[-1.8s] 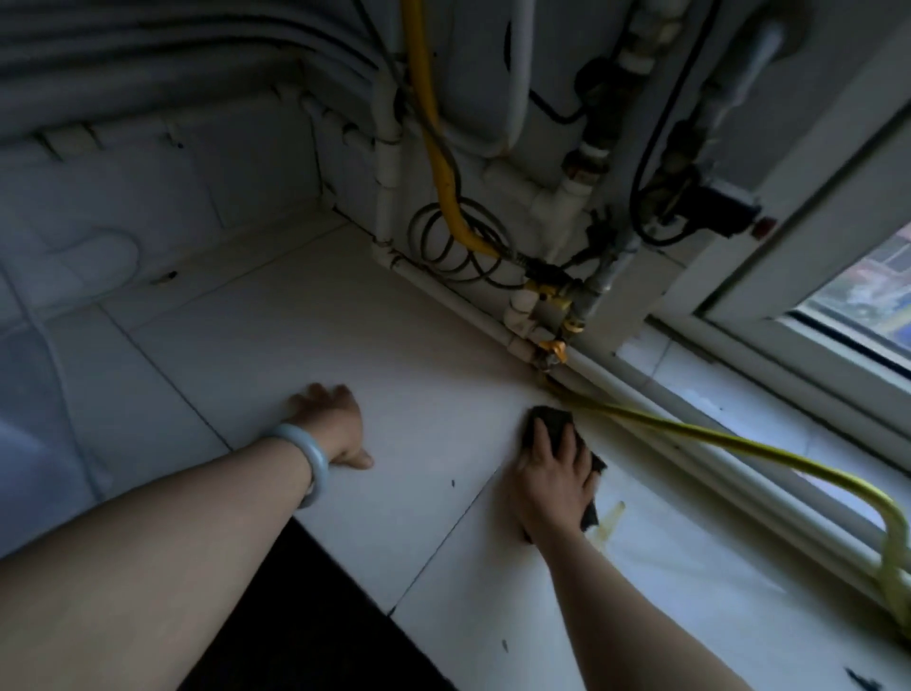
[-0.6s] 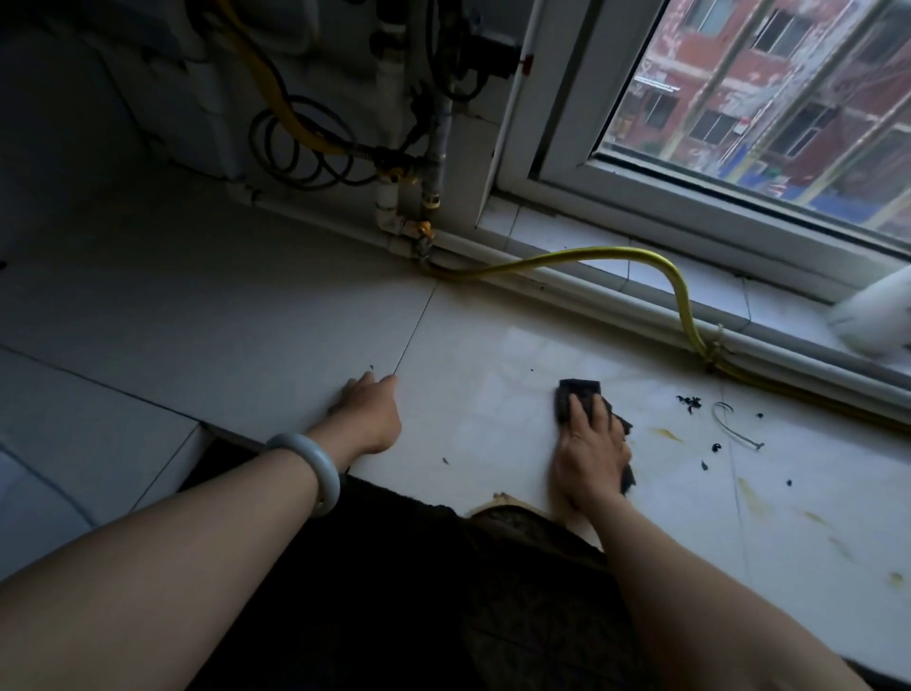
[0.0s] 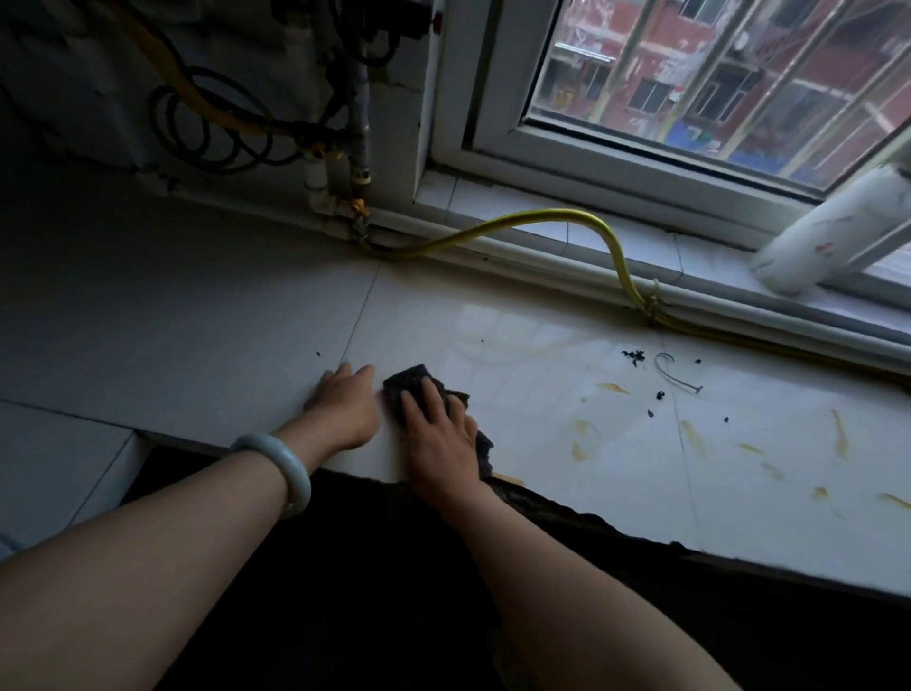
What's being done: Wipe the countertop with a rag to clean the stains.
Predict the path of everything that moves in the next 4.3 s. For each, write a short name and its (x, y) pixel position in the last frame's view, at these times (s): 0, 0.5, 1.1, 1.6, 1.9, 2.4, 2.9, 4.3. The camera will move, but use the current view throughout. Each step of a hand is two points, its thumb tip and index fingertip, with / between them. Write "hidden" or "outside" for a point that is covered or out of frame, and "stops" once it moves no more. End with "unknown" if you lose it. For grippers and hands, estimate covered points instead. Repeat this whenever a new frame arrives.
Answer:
dark gray rag: (436, 415) (602, 430) (541, 381) (643, 377) (480, 345) (518, 317) (687, 368) (740, 396)
thin curved stem: (669, 375) (669, 375) (669, 375) (669, 375) (669, 375) (669, 375) (724, 405) (816, 449)
bunch of black crumbs: (633, 356) (633, 356) (633, 356) (662, 349) (658, 346) (658, 346) (725, 368) (796, 429)
left hand: (364, 400)/(363, 368) (466, 400)/(466, 365) (508, 400)/(479, 343) (508, 405)/(476, 339) (459, 376)/(422, 305) (503, 376)/(462, 312) (620, 408)/(590, 346) (628, 426)/(613, 358)
right hand: (411, 435)/(409, 388) (584, 444)/(579, 400) (516, 392)/(511, 358) (631, 382)/(625, 353) (444, 369)/(435, 325) (495, 321)/(491, 291) (667, 365)/(665, 339) (734, 398)/(718, 373)

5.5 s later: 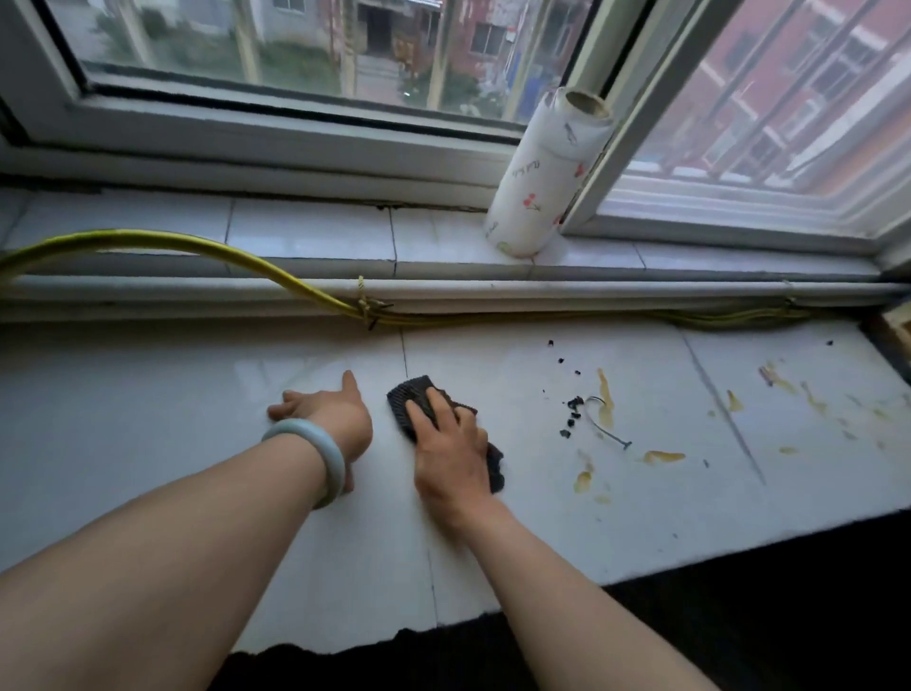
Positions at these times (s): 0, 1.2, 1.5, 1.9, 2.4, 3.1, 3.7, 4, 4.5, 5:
dark gray rag: (444, 429) (509, 502) (590, 477) (614, 434) (755, 439) (746, 429) (860, 416) outside (836, 421) outside
thin curved stem: (598, 425) (598, 425) (598, 425) (597, 400) stops
left hand: (354, 463)/(331, 370) (350, 479)/(336, 396) (423, 454)/(382, 414) (533, 438)/(485, 401) (633, 411)/(597, 373) (695, 387)/(675, 348) (780, 406)/(755, 369) (817, 434)/(791, 394) (802, 449)/(766, 379) (821, 455)/(780, 375)
right hand: (425, 436)/(416, 394) (497, 527)/(474, 485) (587, 499)/(558, 466) (616, 457)/(583, 433) (767, 434)/(754, 409) (738, 426)/(744, 392) (867, 418)/(854, 397) outside (832, 427)/(812, 405) outside/(909, 381)

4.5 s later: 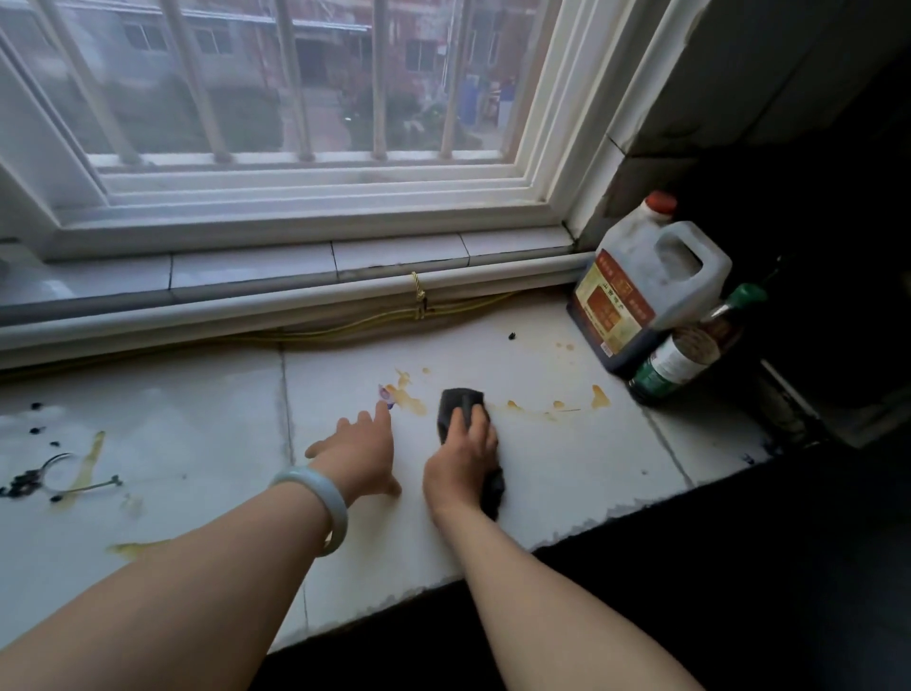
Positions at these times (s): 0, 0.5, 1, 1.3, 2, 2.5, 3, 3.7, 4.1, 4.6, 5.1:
dark gray rag: (470, 442) (597, 402) (547, 407) (511, 401) (484, 382) (540, 350) (413, 385) (538, 404) (400, 447) (523, 383) (535, 407)
purple garlic peel scrap: (386, 396) (386, 396) (386, 396) (386, 396) (386, 396) (386, 396) (381, 401) (327, 462) (327, 462) hidden hidden
left hand: (401, 490)/(382, 401) (437, 493)/(415, 390) (437, 483)/(407, 381) (436, 492)/(412, 384) (428, 474)/(411, 386) (417, 470)/(410, 390) (388, 456)/(348, 368) (327, 521)/(288, 435) (326, 521)/(287, 435) (328, 524)/(303, 407) (315, 510)/(315, 396)
right hand: (451, 453)/(455, 422) (592, 398)/(586, 372) (539, 414)/(534, 384) (511, 400)/(500, 383) (472, 383)/(466, 351) (533, 346)/(535, 321) (390, 396)/(387, 353) (535, 407)/(527, 376) (384, 473)/(375, 438) (530, 374)/(520, 350) (529, 411)/(523, 377)

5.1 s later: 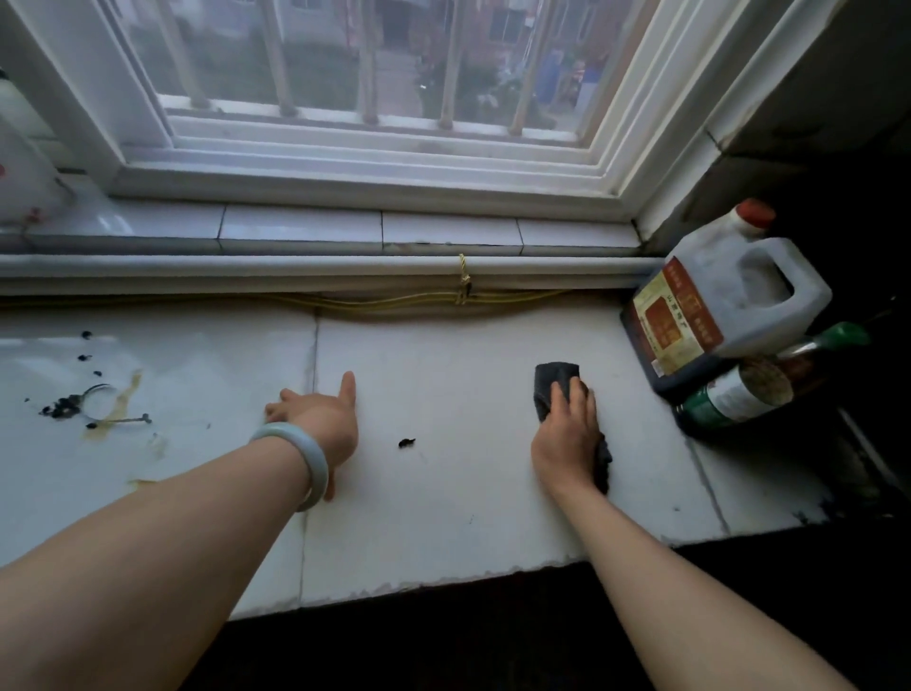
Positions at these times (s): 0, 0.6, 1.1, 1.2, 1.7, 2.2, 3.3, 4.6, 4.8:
dark gray rag: (568, 417) (367, 435) (195, 423) (165, 423) (286, 369) (113, 409) (76, 424) (232, 412) (131, 432)
thin curved stem: (100, 415) (100, 415) (119, 414) (105, 404) (87, 411) (56, 448) (9, 523) stops
bunch of black crumbs: (63, 407) (63, 407) (63, 407) (63, 407) (63, 407) (45, 412) (9, 473) stops
purple garlic peel scrap: hidden (325, 438) (159, 432) (131, 435) (128, 445) (96, 452) (34, 512) stops
left hand: (327, 482)/(344, 367) (218, 445)/(182, 347) outside outside (1, 488)/outside outside outside outside outside
right hand: (561, 420)/(561, 383) (341, 438)/(357, 393) (155, 415)/(191, 378) (127, 420)/(157, 380) (276, 373)/(287, 336) (98, 418)/(89, 371) (96, 417)/(66, 388) (223, 419)/(231, 372) (121, 438)/(116, 387)

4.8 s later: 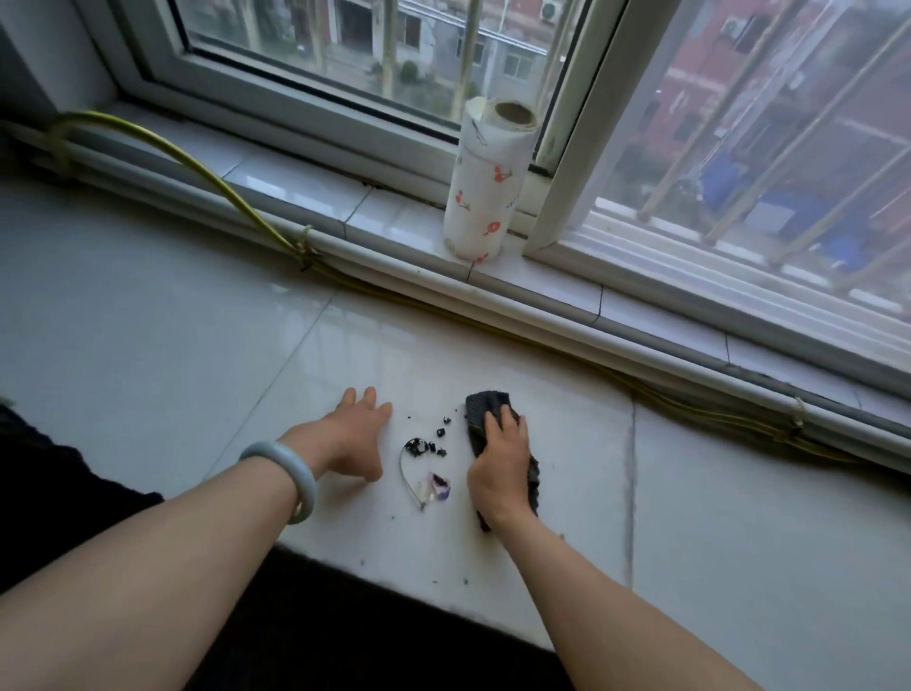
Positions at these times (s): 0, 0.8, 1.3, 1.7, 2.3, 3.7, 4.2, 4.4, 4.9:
dark gray rag: (500, 449) (424, 434) (584, 492) (482, 484) (434, 437) (417, 517) (315, 627) (240, 653) outside
thin curved stem: (406, 477) (406, 477) (406, 477) (406, 477) (399, 485) (353, 586) (270, 620) (199, 647) outside
bunch of black crumbs: (421, 446) (411, 461) (420, 462) (420, 462) (414, 465) (361, 602) hidden hidden hidden
left hand: (368, 466)/(385, 400) (396, 485)/(369, 399) (429, 512)/(380, 427) (354, 463)/(362, 466) (362, 575)/(388, 586) (361, 575)/(381, 576) (299, 600)/(328, 604) (226, 633)/(259, 606) outside
right hand: (497, 452)/(494, 407) (431, 445)/(399, 413) (585, 497)/(578, 461) (470, 490)/(484, 449) (448, 442)/(420, 408) (426, 525)/(396, 496) (345, 620)/(284, 603) (275, 654)/(199, 643) outside

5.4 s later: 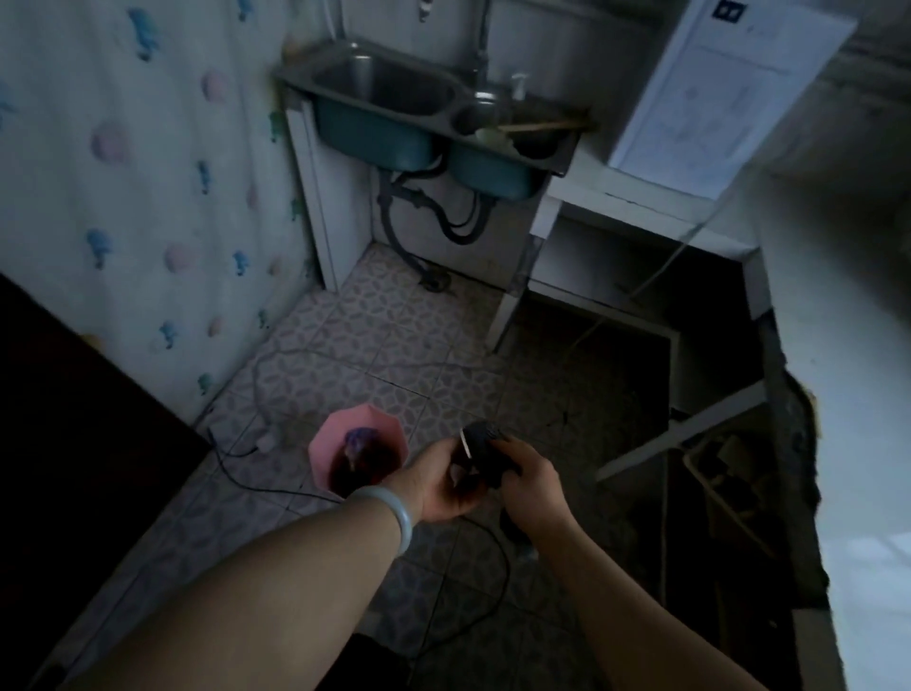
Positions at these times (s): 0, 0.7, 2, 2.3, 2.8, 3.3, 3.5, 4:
dark gray rag: (492, 463) (368, 416) (356, 408) (351, 392) (345, 384) (392, 386) (431, 384) (562, 425)
left hand: (478, 445)/(494, 458) (335, 405)/(345, 403) (362, 384)/(369, 390) (353, 393)/(358, 389) (344, 383)/(345, 376) (399, 372)/(406, 366) (437, 370)/(439, 363) (585, 403)/(603, 375)
right hand: (510, 475)/(488, 440) (363, 409)/(356, 403) (361, 397)/(352, 391) (382, 396)/(386, 392) (395, 396)/(402, 376) (412, 378)/(413, 379) (457, 374)/(453, 368) (591, 387)/(592, 376)

